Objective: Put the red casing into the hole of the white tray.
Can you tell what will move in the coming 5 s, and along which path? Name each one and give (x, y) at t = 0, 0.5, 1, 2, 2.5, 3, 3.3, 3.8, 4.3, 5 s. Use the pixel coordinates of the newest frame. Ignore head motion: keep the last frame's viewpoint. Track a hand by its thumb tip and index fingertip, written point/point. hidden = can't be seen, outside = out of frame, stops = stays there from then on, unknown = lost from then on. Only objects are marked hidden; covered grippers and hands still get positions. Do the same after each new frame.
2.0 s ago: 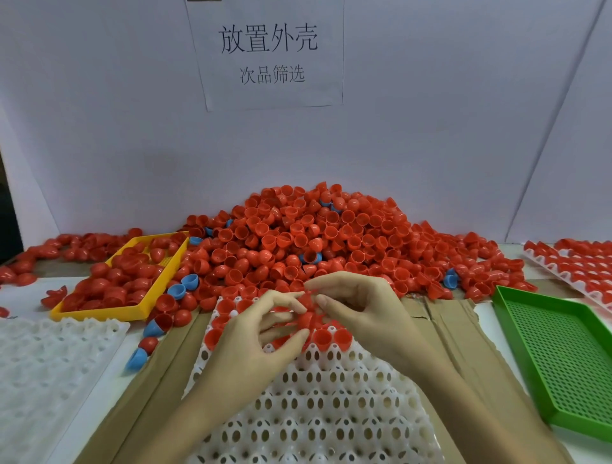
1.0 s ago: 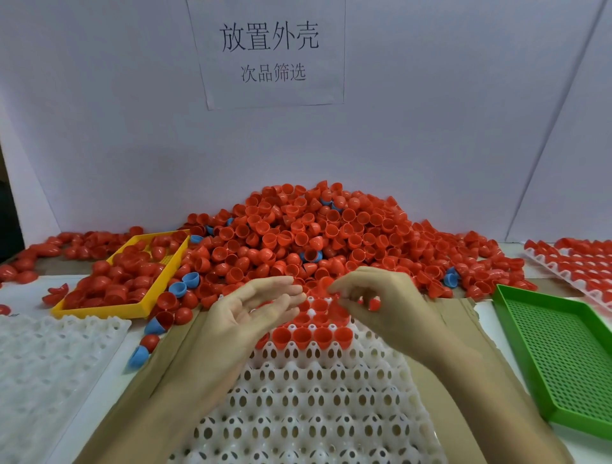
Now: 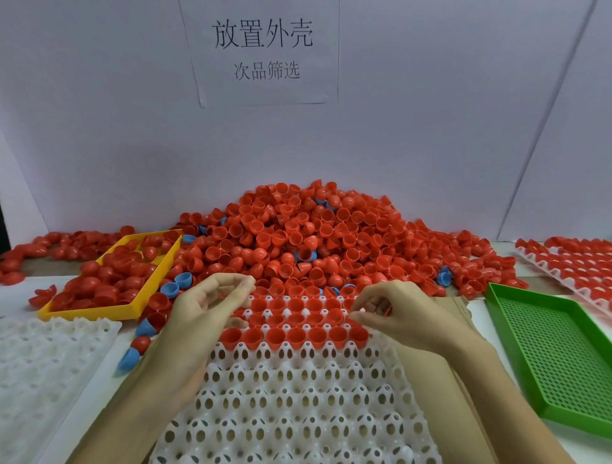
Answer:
red casing: hidden hidden (388, 306) (380, 317) (379, 334) stops
red casing: hidden hidden hidden hidden hidden hidden hidden (316, 267) (255, 309) (223, 340)
red casing: hidden hidden hidden hidden hidden hidden hidden hidden (280, 301) (230, 319)
left hand: (247, 284)/(254, 282) (248, 286)/(256, 282) (250, 288)/(259, 288) (280, 304)/(297, 307) (272, 301)/(289, 307) (266, 299)/(284, 301) (263, 296)/(281, 300) (268, 291)/(281, 283) (261, 313)/(269, 287) (227, 310)/(230, 298)
right hand: (349, 314)/(350, 314) (378, 297)/(363, 270) (379, 280)/(381, 263) (376, 313)/(372, 306) (380, 325)/(370, 323) (405, 294)/(388, 274) (410, 295)/(391, 274) (373, 290)/(326, 268) (318, 306)/(283, 312) (226, 330)/(229, 312)

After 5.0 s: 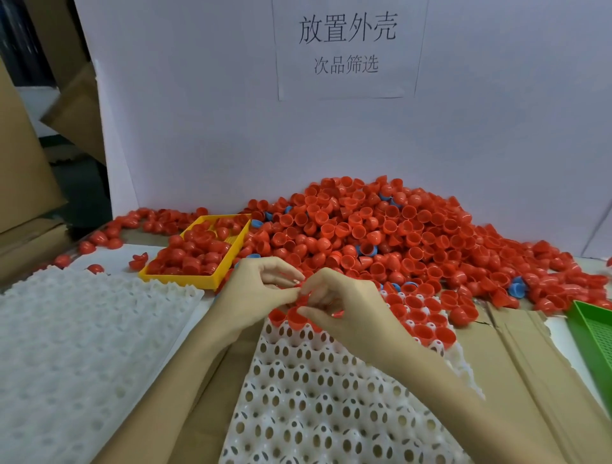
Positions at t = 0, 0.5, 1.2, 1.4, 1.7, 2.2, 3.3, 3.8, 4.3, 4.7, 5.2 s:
red casing: (297, 318) (269, 343) (271, 351) stops
red casing: (303, 299) (273, 318) (275, 329) stops
red casing: hidden hidden hidden hidden hidden hidden (322, 314) (293, 354) stops
red casing: hidden hidden hidden hidden hidden hidden (326, 294) (292, 330) (287, 329) (299, 333) (299, 333)
left hand: (302, 291)/(305, 280) (270, 289)/(292, 276) (284, 287)/(275, 296) (282, 289)/(274, 296) (279, 282)/(278, 290) (299, 276)/(305, 279) (320, 309)/(325, 295) (307, 348)/(308, 342) (309, 342)/(308, 337) (320, 312)/(305, 321) (317, 306)/(302, 318)
right hand: (302, 309)/(305, 292) (280, 328)/(276, 325) (367, 281)/(365, 293) (456, 265)/(440, 262) (458, 279)/(447, 271) (441, 270)/(440, 257) (366, 302)/(365, 265) (426, 267)/(426, 237) (453, 278)/(434, 271) (425, 265)/(411, 255) (415, 268)/(406, 251)

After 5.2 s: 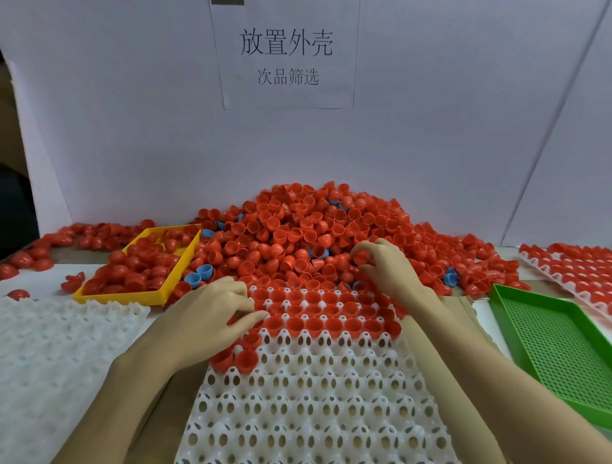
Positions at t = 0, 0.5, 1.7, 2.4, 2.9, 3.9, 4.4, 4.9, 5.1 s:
red casing: hidden hidden (193, 287) (228, 312) (260, 335) (271, 363) stops
red casing: (361, 256) (344, 282) (320, 293) (310, 300) (274, 321) (272, 341) (272, 341) hidden hidden
red casing: hidden hidden hidden hidden hidden hidden hidden (338, 295) (343, 309)
red casing: hidden hidden hidden hidden hidden hidden (354, 251) (326, 279) (330, 299)
left hand: (268, 311)/(254, 325) (282, 306)/(284, 297) (193, 292)/(196, 279) (295, 311)/(310, 294) (264, 330)/(279, 321) (266, 310)/(263, 314) (266, 309)/(262, 313) (310, 297)/(319, 284) (307, 314)/(329, 305)
right hand: (362, 267)/(354, 251) (347, 297)/(337, 278) (346, 305)/(333, 296) (325, 315)/(313, 304) (342, 290)/(335, 265) (355, 267)/(353, 259) (352, 257)/(359, 248) (345, 281)/(331, 269) (339, 291)/(318, 290)

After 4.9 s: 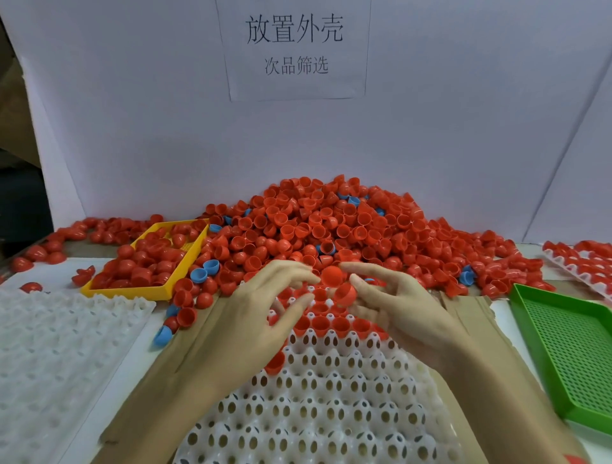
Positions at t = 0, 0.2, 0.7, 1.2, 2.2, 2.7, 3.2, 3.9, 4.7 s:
red casing: (344, 295) (349, 309) (311, 304) (312, 316) (298, 365) stops
red casing: (332, 276) (335, 298) (323, 282) (319, 291) (289, 343) (298, 342) stops
red casing: hidden hidden hidden hidden hidden hidden (415, 307) (408, 287) (317, 325)
left hand: (313, 297)/(324, 282) (311, 313)/(334, 305) (314, 316)/(311, 310) (316, 302)/(314, 289) (313, 340)/(304, 353) (324, 360)/(308, 344) (312, 328)/(295, 333) (316, 312)/(311, 316) (311, 321)/(323, 296)
right hand: (351, 280)/(338, 266) (345, 290)/(323, 288) (345, 287)/(325, 280) (328, 294)/(315, 291) (430, 265)/(414, 258) (441, 268)/(427, 261) (423, 300)/(409, 291) (421, 290)/(412, 283) (330, 316)/(315, 298)

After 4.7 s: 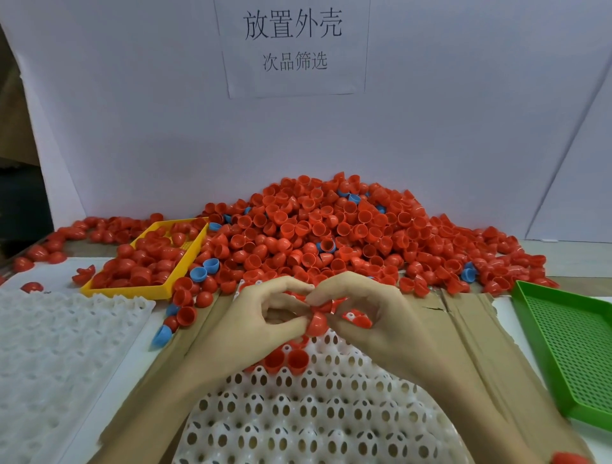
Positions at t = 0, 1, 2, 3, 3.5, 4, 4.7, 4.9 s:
red casing: (317, 324) (301, 322) hidden hidden hidden hidden hidden hidden
red casing: hidden hidden hidden hidden (360, 309) (323, 343) (322, 363) (322, 363)
red casing: hidden hidden hidden hidden (342, 301) (322, 321) (323, 340) (322, 340)
left hand: (310, 320)/(322, 294) (325, 323)/(330, 319) (156, 272)/(138, 259) (244, 281)/(243, 280) (341, 332)/(348, 307) (324, 333)/(324, 319) (330, 353)/(335, 348) (331, 349)/(335, 344)
right hand: (330, 315)/(313, 297) (340, 290)/(326, 291) (402, 266)/(384, 264) (406, 257)/(396, 253) (361, 302)/(350, 296) (354, 299)/(344, 296) (442, 258)/(427, 258) (443, 268)/(430, 268)

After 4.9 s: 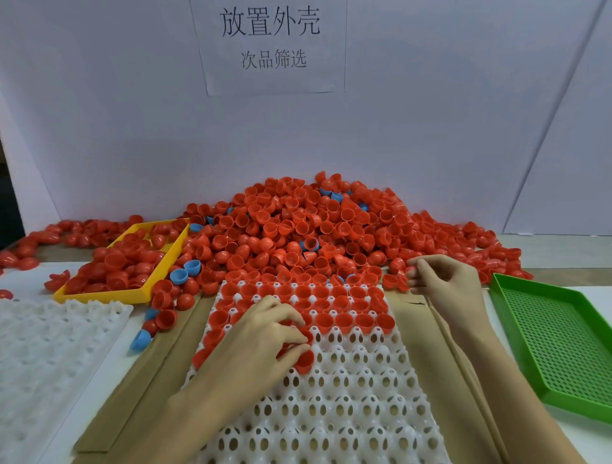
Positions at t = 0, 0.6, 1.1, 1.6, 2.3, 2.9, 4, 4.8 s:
red casing: hidden hidden (388, 272) (400, 280) (386, 267) (315, 314) (341, 334) (318, 338)
left hand: (313, 347)/(317, 341) (300, 326)/(298, 327) (298, 325)/(295, 328) (297, 324)/(292, 329) (297, 318)/(297, 320) (324, 324)/(320, 304) (317, 326)/(322, 318) (304, 310)/(307, 305)
right hand: (423, 263)/(410, 264) (389, 287)/(384, 281) (401, 274)/(395, 267) (403, 286)/(396, 275) (390, 269)/(383, 252) (321, 308)/(316, 290) (341, 331)/(344, 327) (319, 332)/(313, 312)

